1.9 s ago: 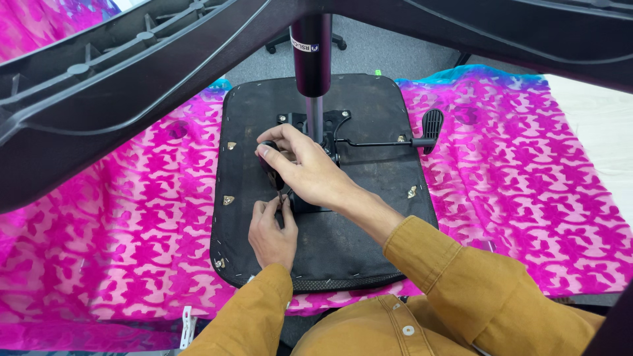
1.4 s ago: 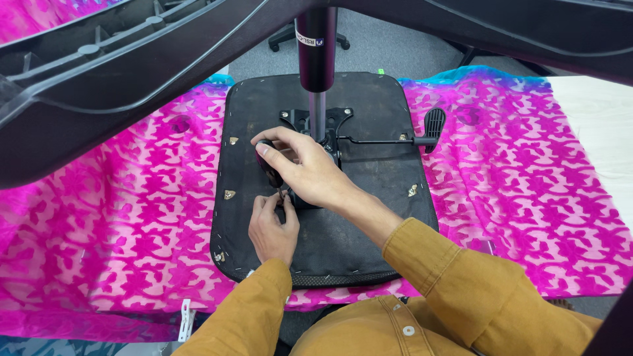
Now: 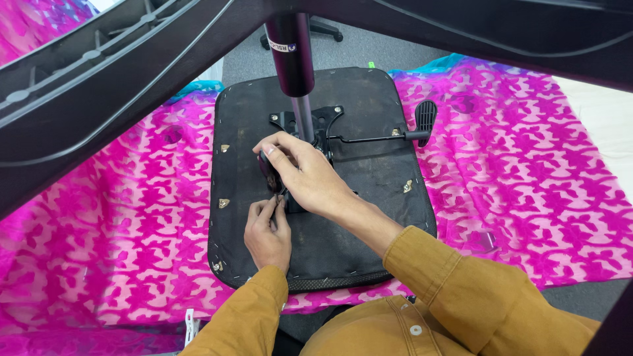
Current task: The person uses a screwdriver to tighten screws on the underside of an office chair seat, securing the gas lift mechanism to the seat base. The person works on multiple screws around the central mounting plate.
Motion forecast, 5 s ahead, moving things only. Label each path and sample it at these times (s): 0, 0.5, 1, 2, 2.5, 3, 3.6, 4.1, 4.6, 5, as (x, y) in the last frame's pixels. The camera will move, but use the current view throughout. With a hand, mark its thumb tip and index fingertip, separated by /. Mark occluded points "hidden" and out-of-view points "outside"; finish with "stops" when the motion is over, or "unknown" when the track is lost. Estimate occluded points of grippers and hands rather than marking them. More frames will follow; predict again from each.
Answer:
black-handled screwdriver: (270, 174) (266, 178) (262, 178) (258, 181) (259, 178) (261, 178) (262, 180) (257, 183) stops
right hand: (268, 147)/(259, 154) (257, 151)/(246, 151) (245, 168)/(235, 158) (237, 178)/(238, 163) (246, 168)/(235, 154) (251, 156)/(236, 155) (244, 165)/(243, 159) (238, 170)/(229, 161) (234, 171)/(225, 163) (231, 172)/(223, 164)

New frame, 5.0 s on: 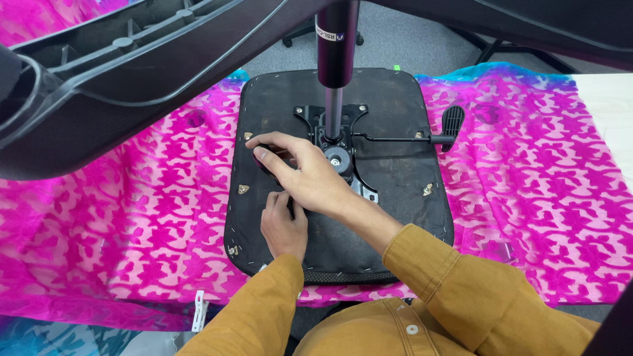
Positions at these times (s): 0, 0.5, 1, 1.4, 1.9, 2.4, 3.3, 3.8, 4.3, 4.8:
right hand: (257, 154)/(247, 145) (257, 151)/(248, 144) (265, 151)/(253, 142) (269, 150)/(258, 141) (274, 146)/(269, 141) (265, 154)/(259, 141) (276, 149)/(270, 142) (273, 155)/(270, 143) (277, 146)/(267, 137) (263, 159)/(254, 145)

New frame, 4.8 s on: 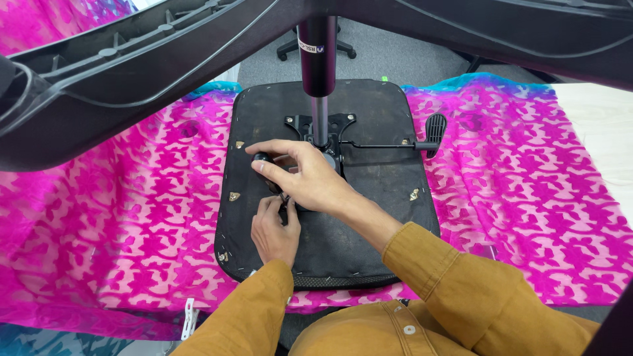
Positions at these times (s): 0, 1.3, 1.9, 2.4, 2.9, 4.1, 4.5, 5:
right hand: (255, 167)/(246, 153) (256, 164)/(245, 157) (266, 158)/(247, 149) (261, 168)/(249, 154) (269, 164)/(258, 155) (278, 151)/(267, 149) (264, 157)/(269, 156) (271, 155)/(266, 147)

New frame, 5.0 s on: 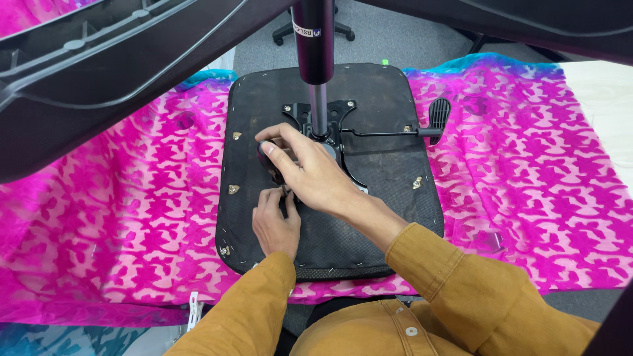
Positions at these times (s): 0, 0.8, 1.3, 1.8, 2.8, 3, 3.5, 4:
right hand: (266, 147)/(261, 139) (268, 149)/(254, 145) (263, 151)/(255, 144) (273, 143)/(257, 143) (256, 155)/(252, 148) (258, 153)/(260, 140) (258, 144)/(254, 136) (267, 147)/(257, 138)

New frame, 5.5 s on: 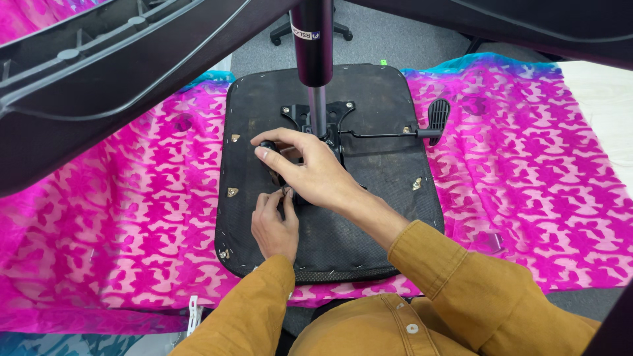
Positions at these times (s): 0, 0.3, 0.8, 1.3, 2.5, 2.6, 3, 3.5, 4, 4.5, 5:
black-handled screwdriver: (274, 165) (270, 166) (266, 171) (272, 165) (274, 167) (273, 168) (272, 169) (268, 166) (272, 168) (274, 170) (257, 176)
right hand: (259, 153)/(254, 143) (260, 147)/(256, 138) (253, 152)/(253, 150) (258, 154)/(262, 140) (265, 145)/(252, 136) (262, 144)/(256, 132) (256, 153)/(248, 145) (265, 147)/(251, 144) (267, 147)/(250, 146) (272, 151)/(254, 152) (254, 165)/(236, 169)

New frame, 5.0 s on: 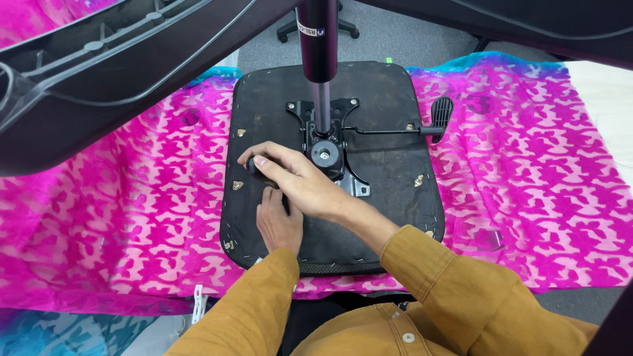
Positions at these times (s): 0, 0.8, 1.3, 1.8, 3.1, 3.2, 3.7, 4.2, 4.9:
black-handled screwdriver: (262, 172) (287, 170) (282, 164) (277, 164) stops
right hand: (259, 161)/(242, 164) (286, 139)/(272, 160) (274, 131)/(264, 144) (264, 141)/(261, 138) (253, 146)/(247, 141) (255, 146)/(248, 140) (250, 153)/(251, 145) (257, 152)/(253, 141) (259, 150)/(256, 139)

